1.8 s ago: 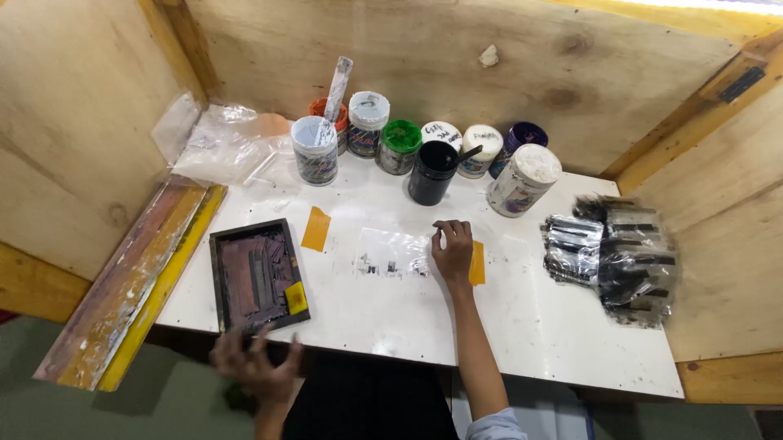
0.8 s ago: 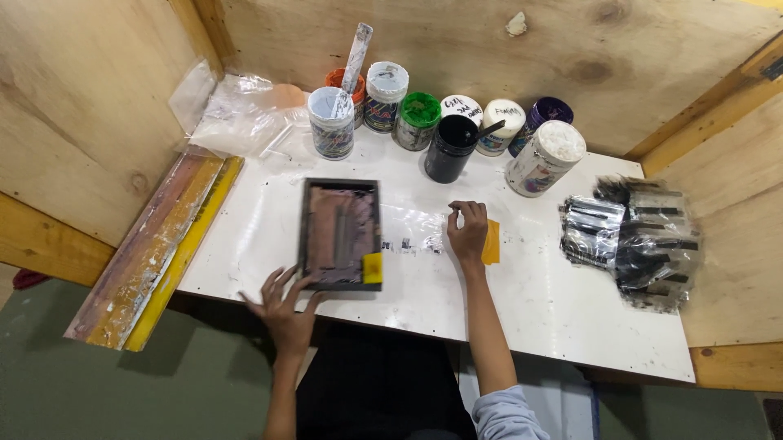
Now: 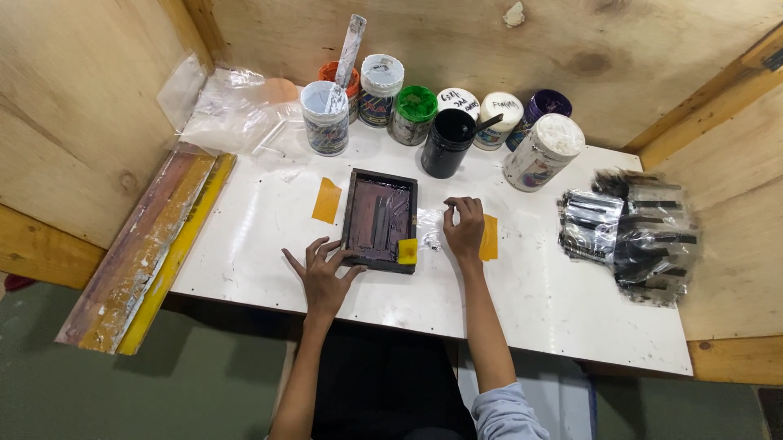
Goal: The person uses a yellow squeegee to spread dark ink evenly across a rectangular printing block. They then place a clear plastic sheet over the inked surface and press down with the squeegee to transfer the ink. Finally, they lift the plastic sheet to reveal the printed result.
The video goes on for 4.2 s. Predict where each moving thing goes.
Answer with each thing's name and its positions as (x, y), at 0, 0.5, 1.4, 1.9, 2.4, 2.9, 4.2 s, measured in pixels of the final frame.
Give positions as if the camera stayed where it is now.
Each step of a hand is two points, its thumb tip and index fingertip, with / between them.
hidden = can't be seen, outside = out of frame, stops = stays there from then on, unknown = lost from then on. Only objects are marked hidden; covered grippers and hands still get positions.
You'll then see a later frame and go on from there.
small yellow squeegee: (407, 251) (405, 252) (386, 188) (376, 197) (373, 220) (370, 243) (380, 188)
left hand: (362, 267)/(353, 257) (361, 270)/(352, 261) (368, 268)/(357, 261) (366, 266)/(355, 259) (367, 264)/(353, 257) (365, 267)/(345, 243) (368, 268)/(344, 242)
right hand: (451, 207)/(444, 204) (408, 244)/(416, 238) (386, 191)/(389, 184) (383, 201)/(381, 194) (382, 223)/(377, 217) (381, 248)/(374, 239) (382, 189)/(380, 183)

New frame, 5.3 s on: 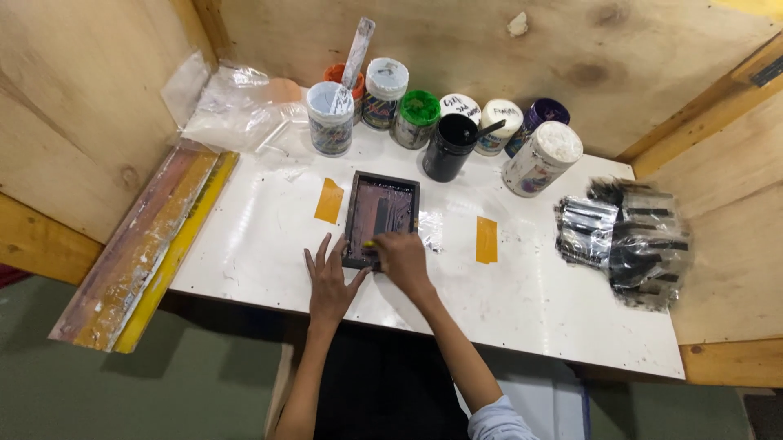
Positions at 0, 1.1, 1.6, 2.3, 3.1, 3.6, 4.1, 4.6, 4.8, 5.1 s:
black wooden screen-printing frame: (380, 222) (383, 221) (380, 227) (366, 210) (406, 224) stops
small yellow squeegee: (369, 246) (369, 253) (437, 201) (455, 201) (445, 205) (439, 206) (433, 202) (406, 192) (403, 199) (399, 211)
left hand: (369, 269)/(347, 241) (367, 269)/(355, 256) (365, 270)/(353, 259) (352, 265)/(335, 257) (388, 270)/(370, 240) (389, 270)/(375, 250) (393, 270)/(379, 258) stops
right hand: (378, 249)/(373, 244) (379, 258)/(369, 253) (442, 200)/(443, 194) (461, 201)/(461, 195) (448, 204)/(450, 196) (443, 201)/(442, 196) (436, 199)/(440, 194) (407, 193)/(405, 188) (405, 202)/(403, 197) (405, 215)/(399, 210)

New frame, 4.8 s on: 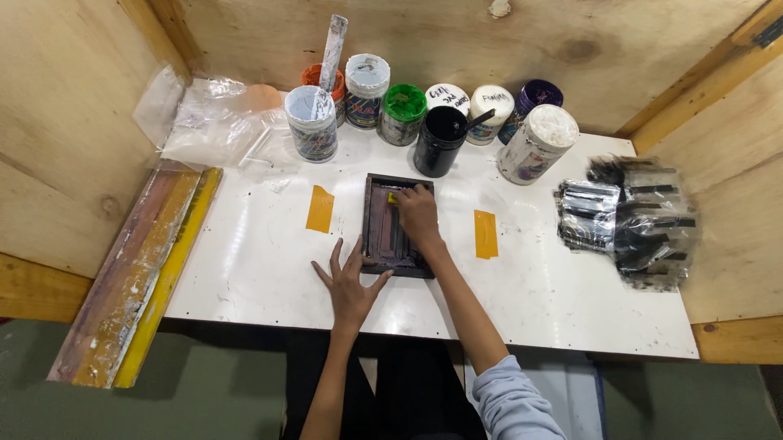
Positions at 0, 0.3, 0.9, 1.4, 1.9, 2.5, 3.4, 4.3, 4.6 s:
black wooden screen-printing frame: (399, 226) (398, 224) (399, 224) (399, 226) (400, 225) (399, 225) (395, 229) (354, 207) (290, 222)
small yellow squeegee: (394, 198) (392, 211) (388, 249) (398, 214) (388, 204) (381, 255) (449, 195) (409, 212) (418, 211)
left hand: (390, 271)/(373, 265) (389, 271)/(371, 265) (387, 272)/(373, 264) (390, 273)/(374, 266) (389, 273)/(373, 266) (386, 274)/(373, 265) (383, 276)/(368, 265) (349, 265)/(331, 266) (303, 289)/(279, 292)
right hand: (397, 201)/(395, 196) (397, 215)/(391, 211) (397, 255)/(387, 248) (401, 213)/(401, 207) (391, 210)/(388, 204) (391, 265)/(383, 254) (453, 197)/(456, 192) (411, 205)/(407, 197) (422, 208)/(418, 200)

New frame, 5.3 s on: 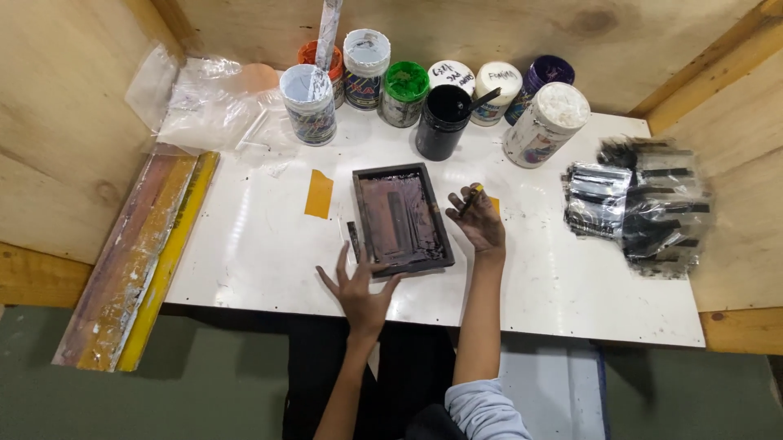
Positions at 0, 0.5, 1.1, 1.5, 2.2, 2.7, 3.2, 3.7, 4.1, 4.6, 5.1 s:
small yellow squeegee: (475, 194) (450, 199) (435, 180) (400, 174) (390, 203) (405, 241) (401, 219) (389, 216) (403, 251) (404, 206) (414, 225)
left hand: (401, 274)/(384, 268) (406, 272)/(391, 268) (410, 271)/(396, 269) (411, 271)/(391, 269) (408, 270)/(390, 270) (409, 271)/(390, 269) (411, 271)/(389, 268) (411, 270)/(387, 265) (412, 269)/(382, 250) (412, 271)/(390, 268) (410, 270)/(388, 262)
right hand: (477, 194)/(472, 186) (456, 194)/(453, 183) (436, 181)/(443, 171) (406, 175)/(403, 172) (402, 205)/(392, 202) (420, 245)/(404, 242) (414, 219)/(404, 218) (401, 220)/(391, 216) (417, 259)/(403, 252) (415, 205)/(407, 204) (423, 228)/(410, 226)

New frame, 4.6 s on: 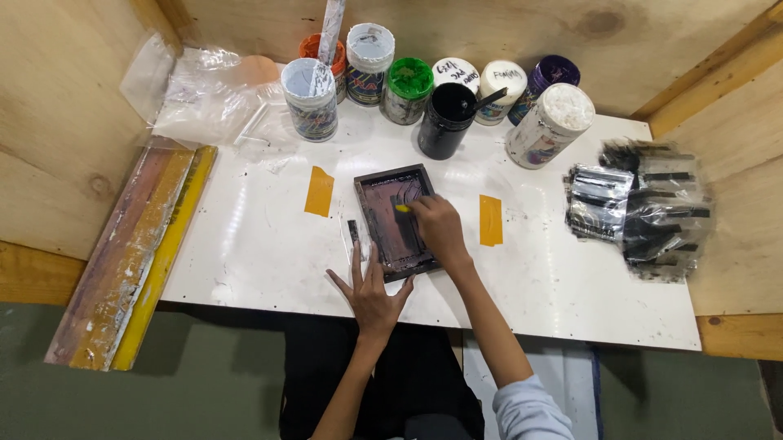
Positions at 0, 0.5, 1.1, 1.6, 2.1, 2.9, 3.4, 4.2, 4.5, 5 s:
black wooden screen-printing frame: (405, 222) (403, 221) (404, 222) (405, 220) (407, 222) (438, 233) (308, 206) (301, 211) (301, 214) (308, 215)
small yellow squeegee: (404, 208) (413, 228) (420, 257) (470, 183) (485, 179) (507, 179) (491, 180) (328, 246) stops
clear plastic sheet: (354, 233) (354, 233) (354, 233) (354, 233) (354, 233) (354, 233) (354, 233) (354, 233) (385, 240) (387, 241)
left hand: (411, 275)/(389, 271) (409, 273)/(388, 265) (409, 276)/(390, 272) (403, 275)/(384, 271) (406, 272)/(384, 266) (423, 287)/(407, 274) (306, 263)/(284, 260) stops
right hand: (415, 207)/(407, 206) (422, 230)/(409, 228) (435, 257)/(421, 254) (475, 184)/(473, 176) (489, 184)/(490, 181) (515, 183)/(513, 177) (498, 182)/(497, 177) (376, 216)/(375, 207) (393, 222)/(401, 207) (395, 225)/(401, 217)

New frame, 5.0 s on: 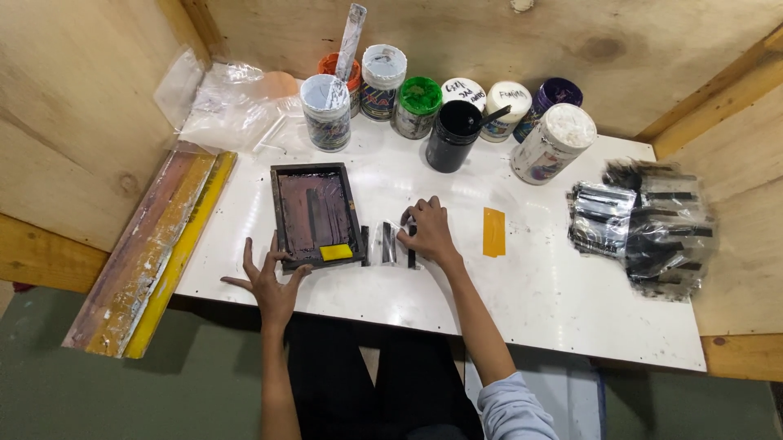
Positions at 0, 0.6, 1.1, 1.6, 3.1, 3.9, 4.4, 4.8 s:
clear plastic sheet: (390, 243) (459, 202) (603, 217) (609, 214) (605, 216) stops
left hand: (308, 263)/(290, 260) (310, 266)/(289, 261) (314, 267)/(293, 262) (315, 268)/(293, 259) (315, 268)/(294, 261) (316, 270)/(294, 264) (315, 269)/(281, 242) (269, 202)/(269, 187)
right hand: (400, 233)/(406, 224) (481, 202)/(484, 195) (621, 232)/(623, 230) (622, 228)/(626, 225) (625, 231)/(627, 229) (632, 238)/(636, 240) (632, 232)/(647, 230) (592, 212)/(601, 206)

